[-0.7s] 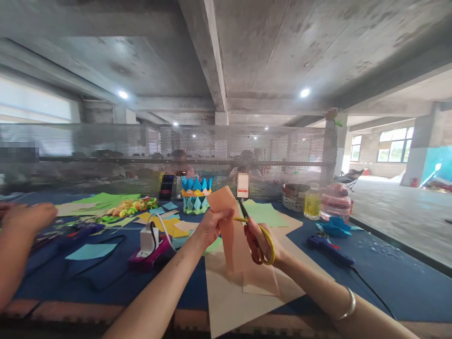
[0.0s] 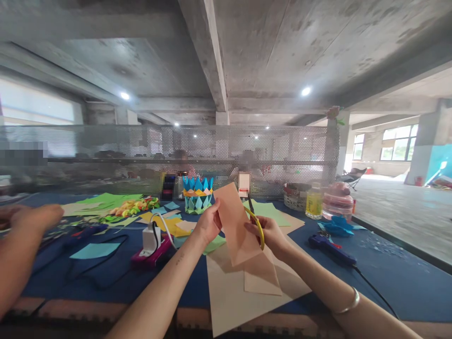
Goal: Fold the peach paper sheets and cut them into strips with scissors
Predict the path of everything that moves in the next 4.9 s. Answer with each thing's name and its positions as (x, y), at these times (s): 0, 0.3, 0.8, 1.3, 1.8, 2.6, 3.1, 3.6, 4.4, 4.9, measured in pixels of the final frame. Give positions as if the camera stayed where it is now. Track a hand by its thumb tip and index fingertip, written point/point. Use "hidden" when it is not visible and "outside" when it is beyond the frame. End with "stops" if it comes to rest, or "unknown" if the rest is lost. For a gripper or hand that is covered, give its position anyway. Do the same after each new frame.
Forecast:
yellow-handled scissors: (255, 221) (257, 219) (258, 217) (264, 214) (266, 214) (261, 215) (272, 208) (272, 209) (270, 216) (265, 216)
peach paper strips: (237, 224) (238, 221) (239, 217) (247, 214) (248, 214) (235, 234) (228, 220) (225, 221) (222, 221) (226, 229)
folded peach paper sheet: (239, 230) (240, 226) (241, 221) (256, 211) (266, 209) (256, 218) (264, 211) (260, 205) (255, 215) (262, 227)
left hand: (224, 198)/(227, 200) (220, 199)/(225, 198) (225, 201)/(228, 200) (241, 221)/(246, 208) (244, 223)/(247, 208) (245, 224)/(243, 218) (234, 216)/(231, 213) (232, 219)/(232, 215) (227, 216)/(227, 215) (233, 216)/(234, 221)
right hand: (244, 224)/(252, 229) (248, 223)/(251, 225) (250, 220)/(251, 223) (254, 216)/(257, 218) (256, 215)/(257, 218) (251, 217)/(256, 217) (264, 213)/(268, 212) (265, 213)/(268, 213) (263, 216)/(262, 217) (255, 223)/(262, 222)

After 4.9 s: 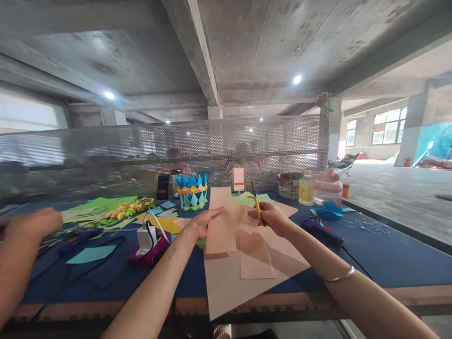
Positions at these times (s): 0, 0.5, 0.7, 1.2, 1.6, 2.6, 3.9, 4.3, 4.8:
yellow-handled scissors: (257, 206) (254, 204) (262, 199) (261, 202) (257, 204) (261, 202) (262, 203) (264, 202) (265, 201)
peach paper strips: (220, 221) (222, 218) (222, 218) (223, 244) (224, 222) (240, 220) (241, 219) (248, 221) (247, 220)
folded peach paper sheet: (245, 216) (242, 213) (245, 220) (250, 245) (254, 264) stops
left hand: (226, 208)/(228, 213) (226, 205)/(228, 209) (228, 207)/(231, 210) (241, 226)/(243, 229) (231, 213)/(231, 214) (226, 199)/(246, 213) (243, 221)/(243, 213) (246, 232)/(249, 225) (251, 231)/(253, 226)
right hand: (248, 213)/(255, 212) (244, 209)/(252, 210) (253, 196)/(258, 204) (253, 199)/(257, 205) (248, 203)/(254, 208) (250, 205)/(257, 203) (251, 200)/(254, 203) (252, 202)/(259, 203) (253, 201)/(259, 202)

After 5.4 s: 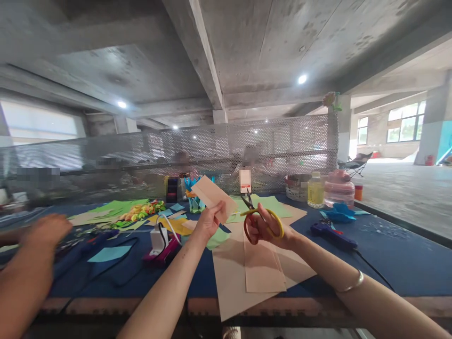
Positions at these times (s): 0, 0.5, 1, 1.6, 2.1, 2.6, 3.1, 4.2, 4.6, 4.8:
peach paper strips: (214, 199) (211, 199) (212, 199) (211, 199) (215, 197) (217, 198) (218, 196) (219, 195) (219, 194) (223, 195)
left hand: (224, 201)/(222, 198) (217, 199)/(216, 196) (218, 200)/(217, 196) (218, 199)/(217, 196) (224, 200)/(223, 197) (238, 211)/(235, 204) (237, 213)/(233, 207) (237, 215)/(235, 213) (237, 215)/(233, 215) (240, 219)/(237, 216)
right hand: (257, 205)/(255, 226) (255, 207)/(257, 237) (256, 205)/(256, 235) (256, 206)/(257, 235) (256, 206)/(256, 236) (256, 207)/(253, 237) (257, 208)/(252, 240) (260, 206)/(253, 238) stops

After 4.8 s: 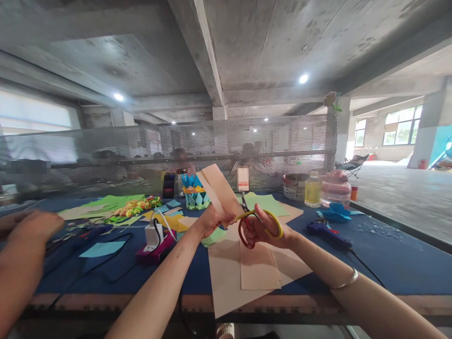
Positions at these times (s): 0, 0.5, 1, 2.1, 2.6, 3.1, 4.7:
peach paper strips: (220, 192) (221, 191) (223, 196) (224, 202) (225, 205) (228, 208) (231, 221)
left hand: (237, 216)/(234, 214) (237, 216)/(235, 214) (239, 219)/(241, 210) (229, 202)/(228, 200) (232, 204)/(230, 202) (235, 209)/(234, 207) (231, 202)/(230, 202)

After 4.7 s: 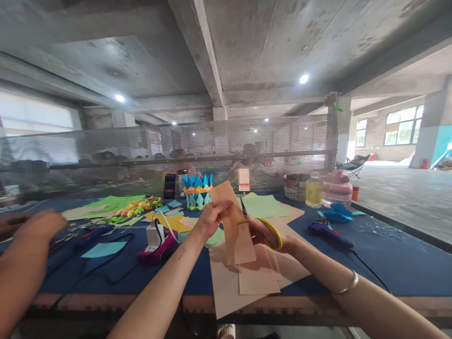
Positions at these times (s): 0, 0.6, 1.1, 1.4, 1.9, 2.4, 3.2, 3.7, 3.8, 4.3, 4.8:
yellow-handled scissors: hidden (255, 223) (256, 219) (257, 219) (256, 222) (255, 224) (254, 221) (255, 220) (255, 220) (261, 208) (258, 212)
peach paper strips: (232, 221) (236, 226) (238, 229) (237, 229) (238, 232) (236, 237) (238, 238) (238, 243) (238, 243) (238, 241) (243, 235)
narrow peach paper offcut: hidden hidden hidden hidden hidden hidden hidden hidden hidden (217, 247) (229, 228)
left hand: (232, 203)/(231, 203) (236, 206)/(236, 207) (239, 209)/(238, 210) (238, 209)/(238, 209) (240, 211)/(239, 210) (234, 202)/(234, 203) (232, 202)/(234, 200) (235, 204)/(236, 204) (237, 205)/(237, 206) (232, 203)/(232, 203) (227, 199)/(227, 202)

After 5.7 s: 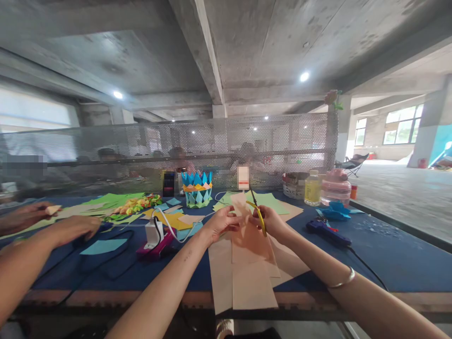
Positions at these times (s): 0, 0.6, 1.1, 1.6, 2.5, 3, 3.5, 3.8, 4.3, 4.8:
yellow-handled scissors: (258, 212) (259, 211) (258, 211) (257, 211) (261, 208) (261, 208) (269, 204) (274, 201) (282, 195) (284, 194)
peach paper strips: (251, 229) (255, 234) (254, 233) (254, 233) (244, 218) (234, 214) (245, 206) (254, 206) (260, 201) (262, 197)
folded peach paper sheet: (253, 279) (253, 279) (253, 279) (253, 279) (253, 279) (253, 279) (253, 279) (256, 271) (257, 250) (273, 240)
narrow peach paper offcut: (239, 209) (239, 236) (210, 191) (169, 218) stops
left hand: (246, 218)/(242, 210) (253, 225)/(253, 229) (210, 197)/(210, 201) unknown
right hand: (249, 220)/(255, 217) (254, 219)/(254, 216) (254, 219)/(252, 217) (253, 218)/(252, 215) (250, 208)/(255, 211) (250, 214)/(257, 212) (257, 207)/(264, 206) (261, 203)/(269, 202) (267, 196)/(276, 196) (269, 193)/(276, 196)

